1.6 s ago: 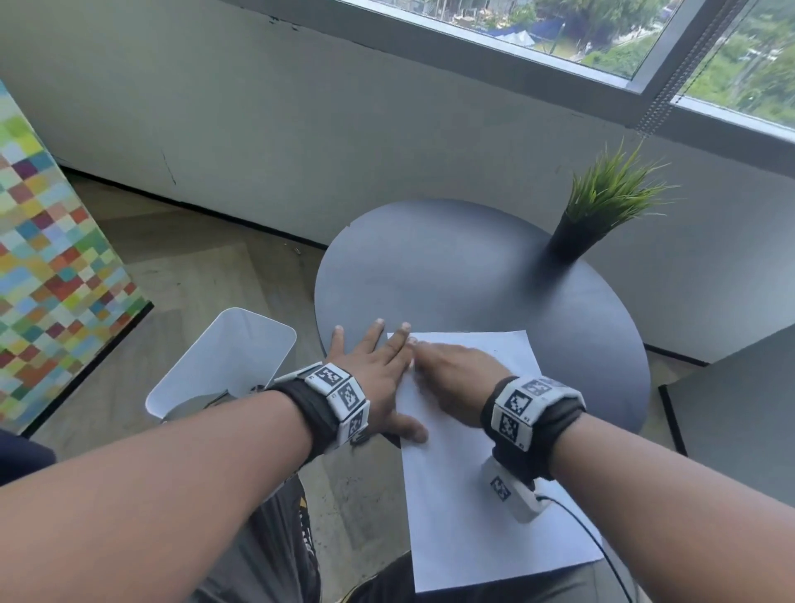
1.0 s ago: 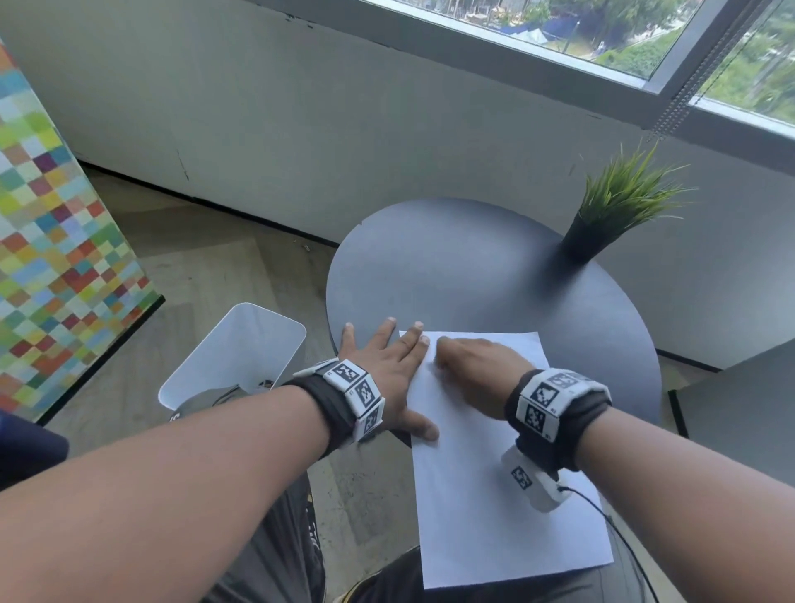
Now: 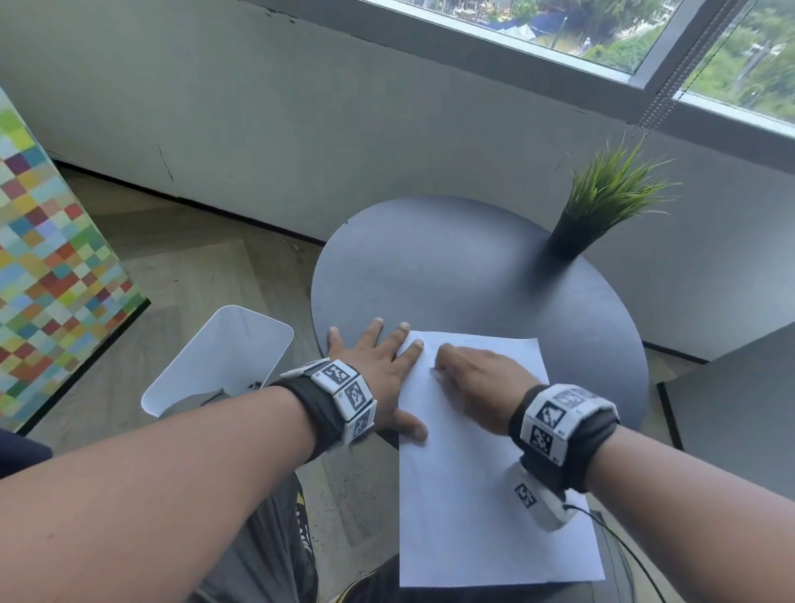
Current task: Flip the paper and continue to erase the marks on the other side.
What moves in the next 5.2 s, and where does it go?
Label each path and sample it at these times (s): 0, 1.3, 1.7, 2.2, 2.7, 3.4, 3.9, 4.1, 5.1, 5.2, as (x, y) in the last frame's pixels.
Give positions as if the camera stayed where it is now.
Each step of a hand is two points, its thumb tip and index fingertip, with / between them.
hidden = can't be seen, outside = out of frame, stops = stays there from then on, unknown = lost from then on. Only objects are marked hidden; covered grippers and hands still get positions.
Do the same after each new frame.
white paper sheet: (482, 445) (483, 448) (475, 451) (467, 453) (456, 423) (493, 298) (445, 349) (429, 368) (462, 406) (463, 408)
small white eraser: (436, 372) (448, 352) (525, 358) (582, 393) (585, 391) (590, 388) (590, 388) (586, 389) (519, 340) (501, 340)
left hand: (432, 431)/(418, 338) (431, 435)/(419, 340) (425, 434)/(416, 338) (412, 428)/(410, 338) (420, 339)/(433, 333) (421, 273)/(421, 274) (385, 323)/(383, 322) (384, 324)/(371, 275) (422, 374)/(414, 322) (424, 378)/(419, 329)
right hand: (446, 377)/(447, 372) (460, 358)/(459, 354) (533, 359)/(537, 363) (523, 424)/(537, 407) (511, 393)/(528, 379) (633, 273)/(651, 282) (566, 389)/(556, 367) (569, 392)/(566, 386) (504, 347)/(495, 341) (485, 348)/(475, 343)

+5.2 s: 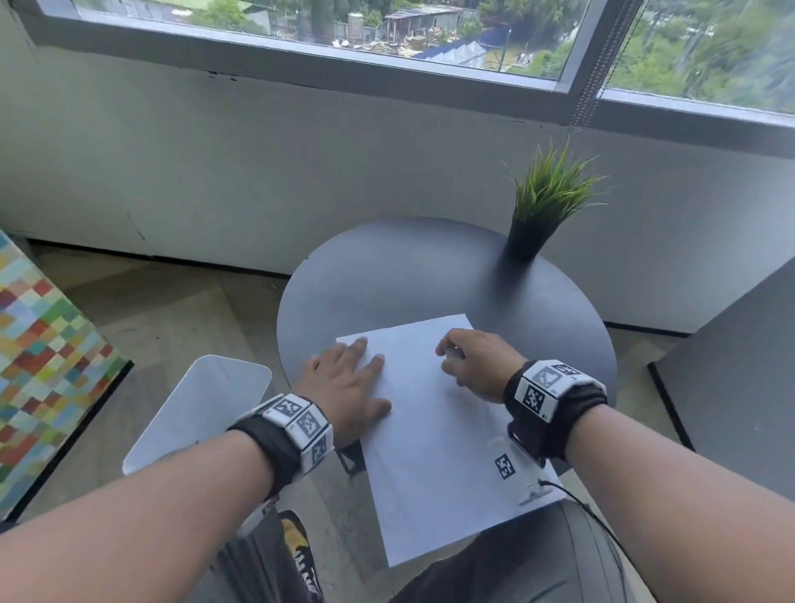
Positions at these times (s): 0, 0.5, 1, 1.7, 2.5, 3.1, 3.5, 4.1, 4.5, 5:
white paper sheet: (435, 423) (436, 431) (457, 411) (455, 413) (455, 414) (460, 401) (462, 398) (461, 397) (455, 391) (448, 393)
small white eraser: (452, 352) (429, 375) (435, 367) (421, 361) (406, 355) (442, 361) (438, 375) (430, 399) (432, 410) (431, 438)
left hand: (392, 399)/(383, 351) (383, 421)/(382, 360) (384, 397)/(391, 337) (386, 422)/(402, 333) (387, 426)/(402, 331) (391, 428)/(396, 331) (414, 433)/(403, 340) (410, 437)/(408, 344) (414, 441)/(429, 363) (411, 452)/(430, 362)
right hand: (448, 360)/(439, 357) (432, 376)/(419, 370) (437, 370)/(431, 365) (396, 366)/(393, 358) (413, 356)/(421, 350) (444, 361)/(466, 363) (427, 414)/(427, 406) (440, 398)/(452, 396) (437, 409)/(454, 408) (439, 431)/(455, 427)

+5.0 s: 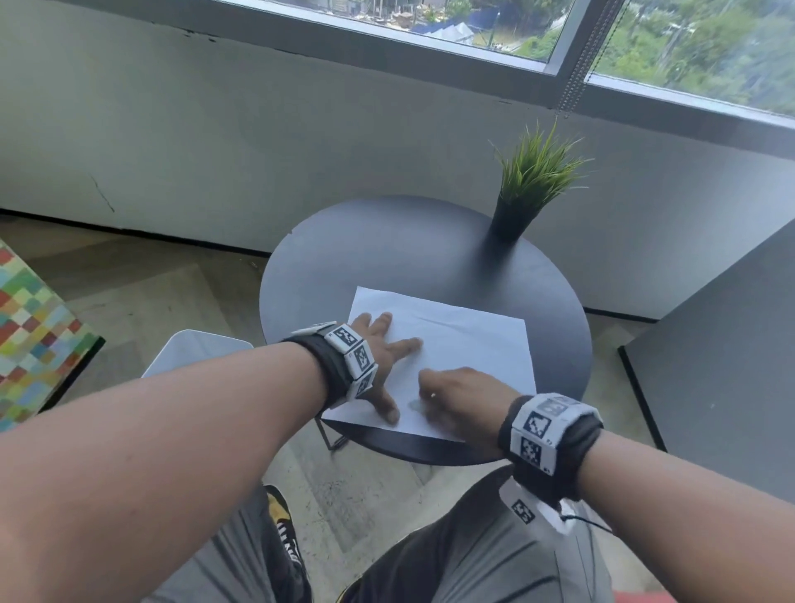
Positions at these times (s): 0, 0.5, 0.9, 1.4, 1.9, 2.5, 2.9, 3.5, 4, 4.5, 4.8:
white paper sheet: (432, 367) (429, 371) (430, 372) (433, 371) (433, 370) (432, 372) (423, 379) (418, 371) (418, 363) stops
small white eraser: (417, 405) (474, 372) (481, 382) (449, 402) (480, 353) (489, 355) (489, 363) (459, 389) (483, 357) (480, 363) (478, 367)
left hand: (396, 422)/(415, 338) (386, 428)/(422, 342) (423, 431)/(421, 342) (424, 432)/(431, 336) (424, 433)/(434, 338) (424, 434)/(433, 339) (448, 426)/(447, 342) (451, 438)/(456, 337) (452, 426)/(453, 327) (446, 439)/(459, 343) (448, 443)/(459, 344)
right hand: (423, 402)/(439, 399) (473, 367)/(492, 371) (478, 380)/(497, 382) (453, 396)/(474, 396) (482, 353)/(492, 352) (487, 351)/(507, 351) (486, 358)/(503, 359) (467, 404)/(462, 391) (482, 357)/(500, 356) (466, 413)/(465, 403) (464, 406)/(472, 394)

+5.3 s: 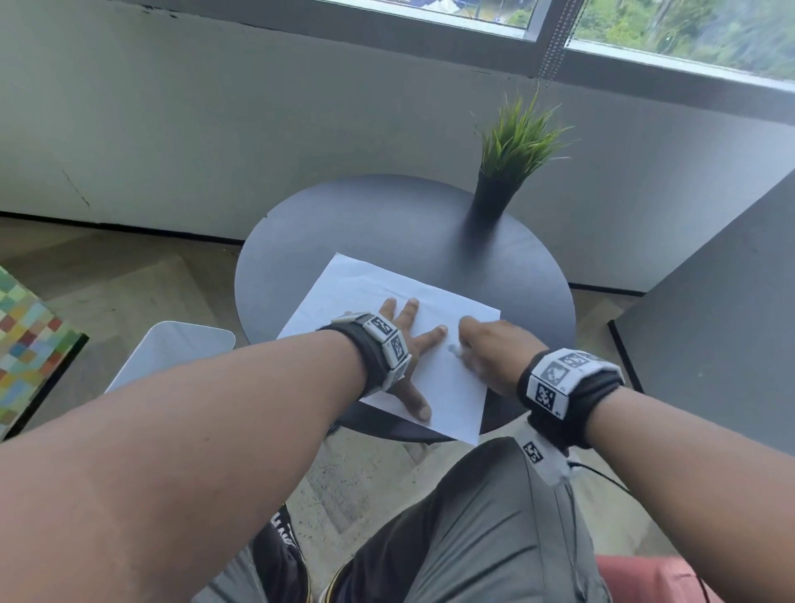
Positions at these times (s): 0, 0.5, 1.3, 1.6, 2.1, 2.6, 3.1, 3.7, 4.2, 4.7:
white paper sheet: (395, 341) (394, 340) (393, 341) (421, 381) (411, 380) (429, 372) (439, 358) (447, 344) stops
small white eraser: (456, 351) (436, 404) (470, 337) (473, 319) (429, 331) (457, 316) (387, 374) (440, 339) (393, 385) (427, 359)
left hand: (428, 421)/(444, 323) (427, 422)/(450, 326) (432, 424)/(450, 326) (425, 368)/(425, 329) (408, 378)/(416, 303) (421, 376)/(415, 300) (377, 405)/(386, 307) (381, 387)/(387, 312) (401, 411)/(385, 308) (403, 413)/(386, 310)
right hand: (455, 349)/(467, 343) (453, 411)/(457, 397) (469, 335)/(489, 333) (474, 312)/(487, 310) (430, 328)/(447, 327) (454, 312)/(475, 315) (389, 370)/(407, 365) (436, 335)/(457, 337) (399, 380)/(402, 371) (429, 360)/(446, 352)

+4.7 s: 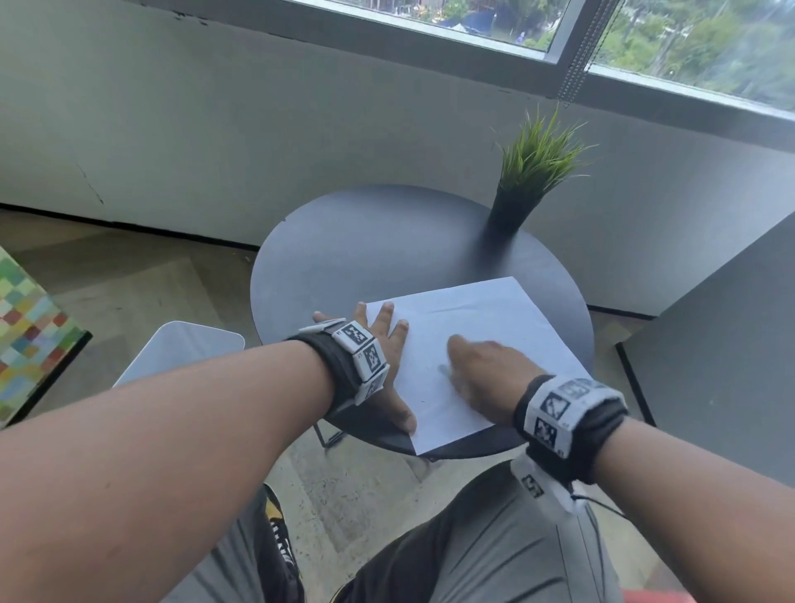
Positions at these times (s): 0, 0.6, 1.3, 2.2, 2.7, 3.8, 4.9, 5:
white paper sheet: (468, 358) (466, 357) (464, 377) (465, 389) (474, 390) (473, 391) (448, 393) (446, 392)
small white eraser: (446, 370) (466, 361) (453, 341) (434, 338) (424, 335) (419, 358) (424, 368) (414, 394)
left hand: (420, 425)/(404, 319) (421, 425)/(405, 318) (416, 412)/(407, 331) (405, 421)/(389, 316) (403, 427)/(398, 320) stops
right hand: (448, 371)/(466, 364) (465, 356)/(487, 359) (453, 337)/(467, 339) (393, 344)/(404, 344) (425, 333)/(432, 331) (418, 355)/(429, 355) (425, 366)/(436, 364) (419, 394)/(422, 390)

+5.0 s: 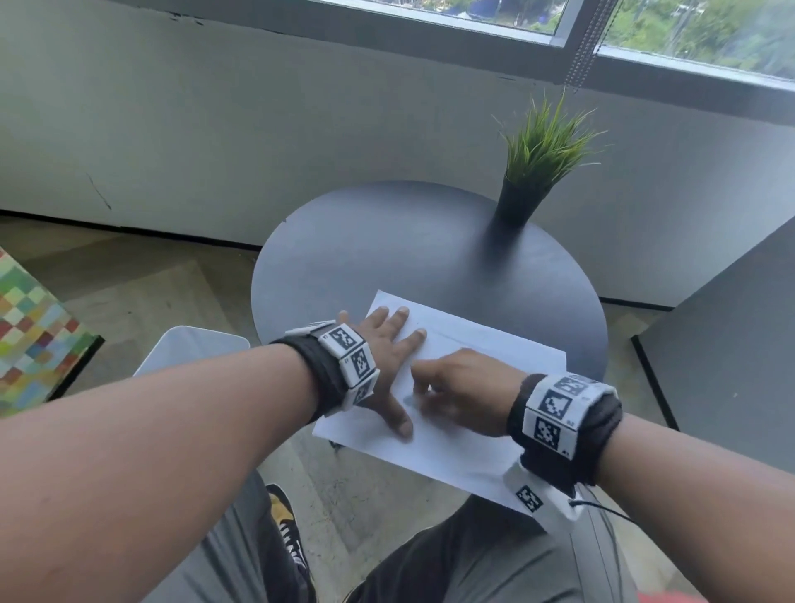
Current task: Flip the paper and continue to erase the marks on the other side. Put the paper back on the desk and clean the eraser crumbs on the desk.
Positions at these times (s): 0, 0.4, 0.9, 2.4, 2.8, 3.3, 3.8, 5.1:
white paper sheet: (452, 395) (452, 392) (453, 388) (382, 393) (384, 372) (476, 195) (432, 233) (417, 219)
small white eraser: (419, 398) (434, 371) (431, 401) (525, 321) stops
left hand: (409, 435)/(420, 326) (410, 429)/(420, 319) (409, 428)/(423, 318) (318, 355)/(290, 369) (308, 349)/(320, 342) (385, 187)/(407, 171) (376, 225)/(363, 235) (384, 260)/(376, 237)
right hand: (423, 398)/(427, 394) (434, 369)/(447, 368) (439, 404)/(456, 401) (459, 407)/(458, 381) (455, 372)/(457, 354) (556, 224)/(595, 194) (531, 252)/(539, 258) (519, 318)/(526, 312)

